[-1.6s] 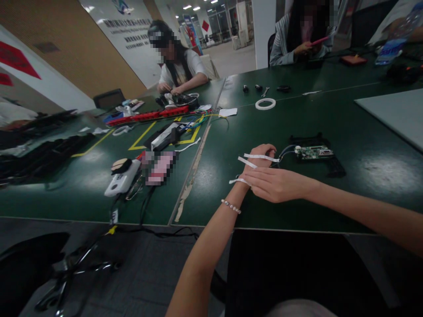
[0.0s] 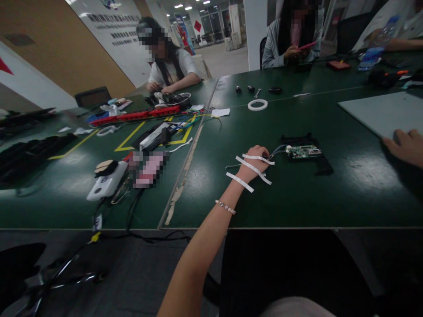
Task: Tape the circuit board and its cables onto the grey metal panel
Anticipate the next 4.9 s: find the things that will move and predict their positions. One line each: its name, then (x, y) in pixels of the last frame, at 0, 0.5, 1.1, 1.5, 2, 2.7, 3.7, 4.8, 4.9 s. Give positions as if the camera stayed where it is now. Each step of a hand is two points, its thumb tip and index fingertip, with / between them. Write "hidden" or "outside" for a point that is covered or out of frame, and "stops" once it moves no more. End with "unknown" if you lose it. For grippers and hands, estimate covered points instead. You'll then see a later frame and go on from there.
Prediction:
grey metal panel: hidden (387, 127) (366, 134) (340, 141) (320, 148) (302, 149) (295, 152) (288, 156) (288, 156)
circuit board in black frame with cables: (305, 152) (304, 152) (303, 148) (290, 146) (277, 141) (277, 152) (275, 157) (274, 162) (275, 163)
white tape strip: (258, 158) (263, 154) (262, 152) (255, 148) (244, 143) (242, 146) (243, 151) (245, 159) (246, 160)
white tape strip: (254, 169) (259, 164) (257, 164) (252, 162) (243, 158) (241, 159) (240, 161) (239, 170) (240, 172)
white tape strip: (241, 181) (245, 176) (243, 175) (239, 175) (233, 173) (229, 173) (232, 178) (222, 180) (222, 182)
left hand: (269, 161)/(269, 158) (277, 158)/(273, 152) (271, 144)/(272, 144) (266, 134)/(267, 135) (257, 122)/(257, 123) (253, 140)/(249, 149) (253, 141)/(238, 134) (264, 152)/(260, 144) (265, 155)/(261, 146)

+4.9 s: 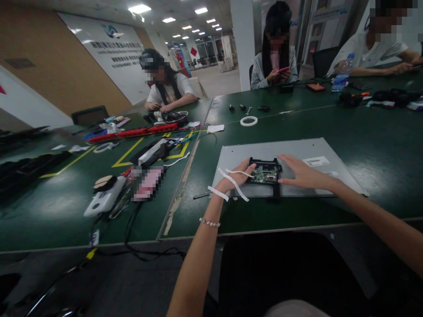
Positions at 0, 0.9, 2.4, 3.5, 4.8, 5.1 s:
circuit board in black frame with cables: (265, 173) (268, 164) (269, 164) (268, 166) (273, 162) (273, 162)
white tape strip: (239, 172) (242, 164) (244, 168) (254, 153) (277, 152) (278, 152)
white tape strip: (234, 182) (236, 172) (238, 176) (238, 176) (255, 168) (256, 168)
white tape strip: (219, 192) (221, 177) (223, 182) (224, 182) (242, 174) (242, 174)
left hand: (255, 166)/(252, 158) (261, 176)/(260, 148) (260, 178)/(258, 148) (262, 179)/(259, 152) (272, 154)/(275, 152) (273, 155)/(275, 152)
right hand: (280, 181)/(277, 156) (282, 173)/(278, 145) (285, 170)/(278, 146) (262, 156)/(263, 157) (284, 154)/(283, 153) (286, 155)/(285, 154)

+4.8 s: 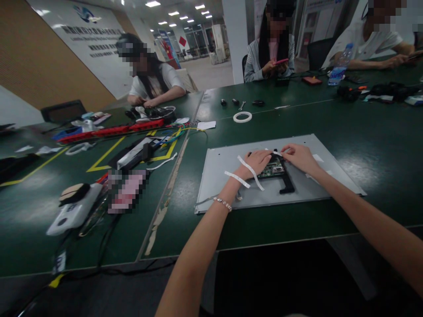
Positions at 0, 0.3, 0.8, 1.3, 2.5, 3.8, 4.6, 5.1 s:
white tape strip: (251, 171) (252, 171) (253, 171) (252, 171) (252, 171) (279, 180) (287, 178) (289, 177)
white tape strip: (237, 178) (237, 178) (238, 178) (237, 179) (238, 185) (230, 187) (241, 196) (240, 196)
left hand: (270, 156)/(273, 152) (272, 156)/(273, 153) (272, 157)/(272, 153) (271, 156)/(272, 152) (267, 147)/(267, 141) (260, 151)/(265, 146) (280, 181)/(283, 184) (277, 183)/(277, 186)
right hand: (283, 155)/(281, 153) (285, 156)/(284, 155) (288, 159)/(289, 156) (292, 159)/(291, 156) (268, 174)/(265, 170) (296, 173)/(293, 177) (294, 175)/(293, 180) (302, 172)/(305, 177)

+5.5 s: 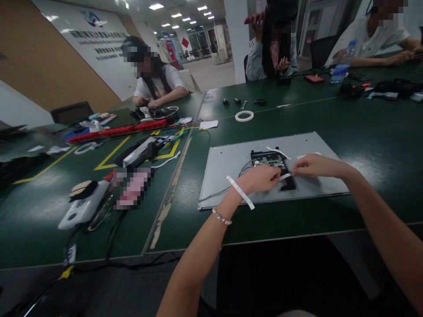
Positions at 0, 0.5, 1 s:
left hand: (277, 179)/(278, 181) (278, 180)/(285, 181) (268, 185)/(269, 188)
right hand: (296, 171)/(295, 177) (294, 172)/(296, 178) (302, 169)/(304, 174)

